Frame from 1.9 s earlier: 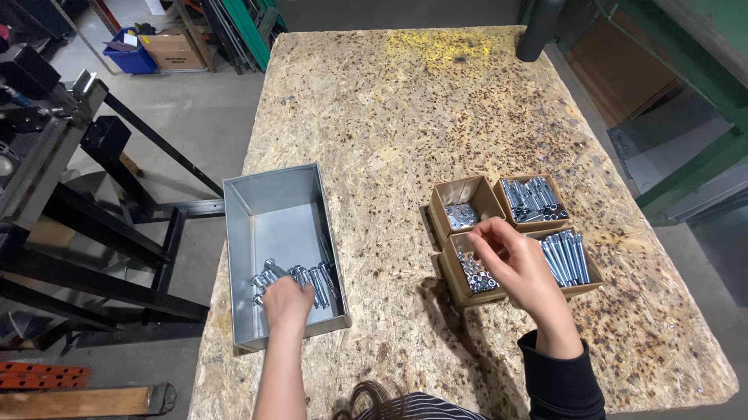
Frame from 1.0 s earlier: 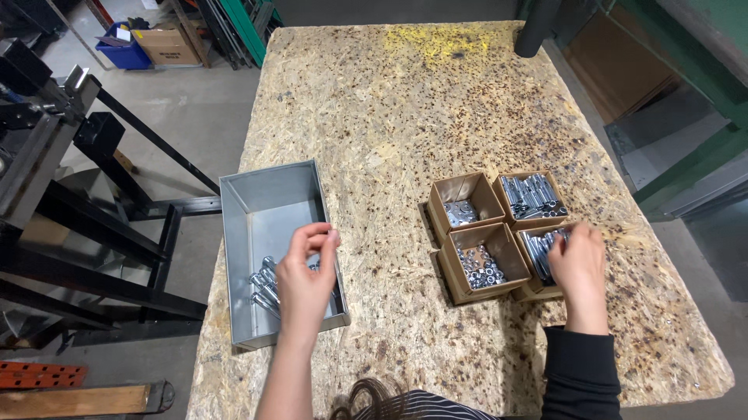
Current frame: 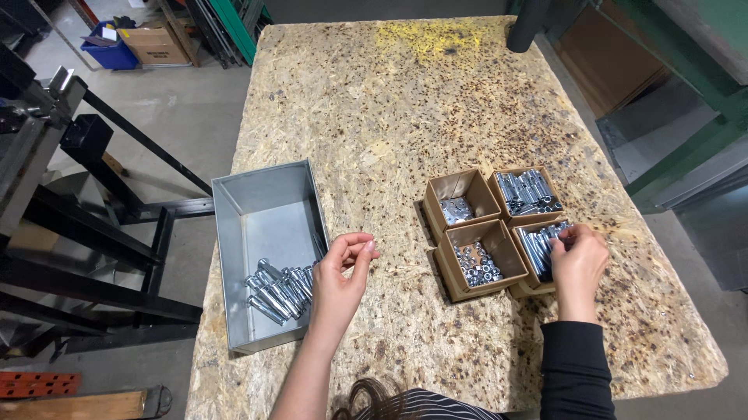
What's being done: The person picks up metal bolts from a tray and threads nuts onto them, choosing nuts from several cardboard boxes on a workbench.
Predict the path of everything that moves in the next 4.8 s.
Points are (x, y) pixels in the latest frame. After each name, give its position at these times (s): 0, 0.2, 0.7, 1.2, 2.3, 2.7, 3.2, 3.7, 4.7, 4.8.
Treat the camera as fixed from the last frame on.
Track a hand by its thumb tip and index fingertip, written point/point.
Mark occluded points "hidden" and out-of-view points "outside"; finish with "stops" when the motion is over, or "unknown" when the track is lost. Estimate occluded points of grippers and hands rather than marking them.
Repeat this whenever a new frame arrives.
threaded steel bolt: hidden (560, 243) (450, 243) (421, 247) (410, 234) (414, 236) (413, 237) (416, 250) (379, 226) (381, 227)
slotted metal sleeve: hidden hidden hidden hidden (539, 178) (460, 191) (461, 195) (428, 238) (378, 222) (380, 222)
left hand: (372, 248)/(372, 240) (370, 248)/(372, 240) (416, 264)/(413, 238) (414, 280)/(417, 266) (404, 264)/(408, 250) (405, 265)/(412, 251) (399, 264)/(406, 251) (406, 270)/(405, 245) (388, 258)/(379, 240) (388, 256)/(380, 238)
right hand: (553, 243)/(563, 240) (556, 238)/(564, 238) (450, 250)/(444, 237) (433, 261)/(425, 227) (537, 187)/(543, 177) (469, 195)/(469, 175) (470, 198)/(472, 178) (427, 249)/(419, 228) (466, 212)/(474, 211) (454, 205)/(458, 195)

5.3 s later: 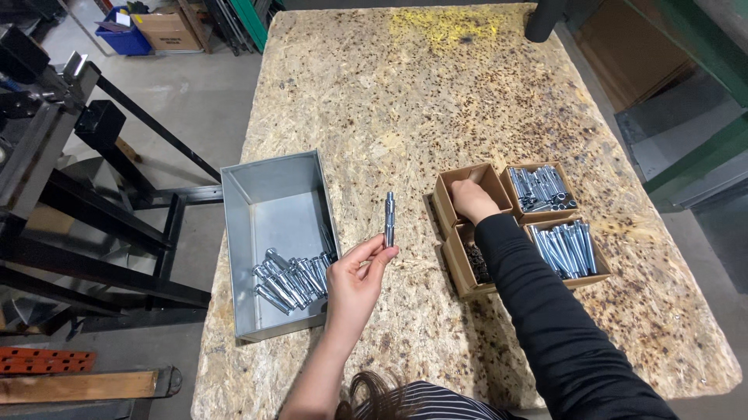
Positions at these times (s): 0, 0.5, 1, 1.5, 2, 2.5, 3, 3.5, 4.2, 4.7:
threaded steel bolt: (389, 223) (394, 223) (390, 224) (394, 222) (399, 224) (396, 223) (408, 227) (403, 228) (409, 230) (411, 230)
slotted metal sleeve: (389, 219) (394, 219) (390, 220) (395, 219) (399, 220) (396, 220) (410, 224) (404, 226) (411, 226) (414, 227)
flat metal washer: hidden hidden hidden hidden hidden hidden (422, 190) (411, 204) (422, 209) (425, 210)
left hand: (393, 253)/(386, 235) (397, 252)/(391, 234) (392, 253)/(387, 235) (395, 252)/(390, 233) (399, 254)/(394, 235) (399, 255)/(394, 239) (408, 259)/(405, 244) (398, 258)/(397, 239) (402, 254)/(399, 235) (403, 253)/(400, 233)
right hand: (458, 196)/(457, 197) (462, 198)/(461, 199) (459, 199)/(460, 197) (456, 196)/(457, 195) (448, 210)/(447, 207) (455, 202)/(457, 200) (426, 193)/(425, 184) (463, 222)/(464, 204) (480, 262)/(478, 242) (483, 259)/(483, 244)

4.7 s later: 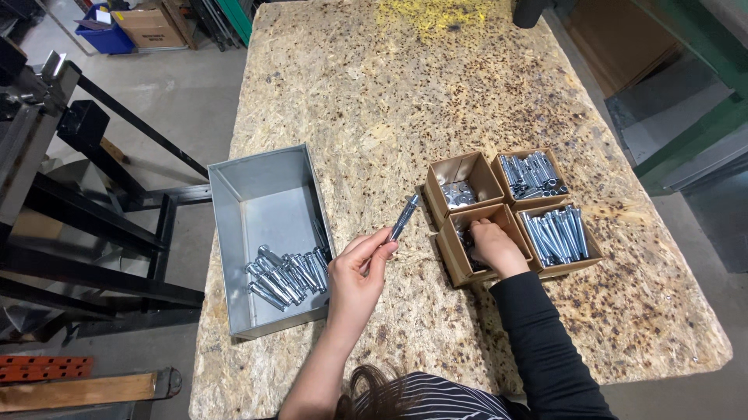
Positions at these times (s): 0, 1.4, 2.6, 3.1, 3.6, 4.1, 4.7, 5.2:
threaded steel bolt: (401, 223) (421, 231) (419, 233) (418, 240) (395, 228) (372, 220) (319, 220) (368, 220)
slotted metal sleeve: (403, 219) (423, 229) (421, 231) (421, 239) (396, 225) (373, 217) (319, 217) (369, 219)
flat metal washer: (414, 202) (435, 215) (436, 216) (434, 230) (406, 212) (380, 202) (324, 201) (378, 206)
small hex nut: hidden (480, 198) (442, 212) (440, 227) hidden hidden hidden (405, 195)
left hand: (393, 246)/(390, 226) (409, 255)/(407, 235) (403, 253)/(406, 237) (404, 254)/(407, 239) (384, 249)/(381, 235) (364, 241)/(363, 225) (316, 242)/(312, 226) (360, 245)/(356, 228)
right hand: (476, 249)/(475, 234) (476, 209)/(484, 194) (437, 216)/(433, 202) (436, 218)/(448, 228) (440, 214)/(442, 202) (367, 261)/(366, 238) (343, 246)/(335, 240) (402, 203)/(400, 185)

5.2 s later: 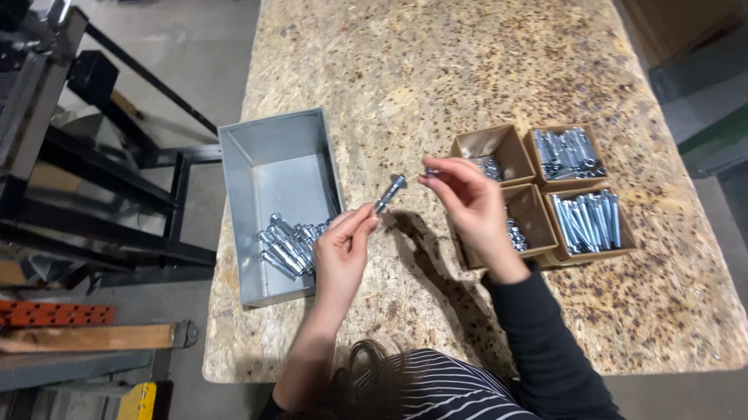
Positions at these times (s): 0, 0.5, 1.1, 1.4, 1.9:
threaded steel bolt: (387, 197) (435, 220) (438, 225) (438, 224) (428, 227)
slotted metal sleeve: (388, 196) (436, 220) (439, 224) (439, 224) (429, 226)
flat metal washer: (399, 182) (457, 211) (461, 218) (464, 215) (453, 218)
small hex nut: (430, 173) (466, 210) (471, 219) (471, 216) (459, 218)
left hand: (378, 224)/(374, 205) (414, 239)/(418, 223) (417, 243)/(421, 227) (413, 242)/(418, 227) (407, 241)/(412, 227)
right hand: (426, 181)/(426, 161) (465, 217)/(460, 199) (477, 226)/(467, 209) (481, 213)/(467, 217) (463, 222)/(461, 218)

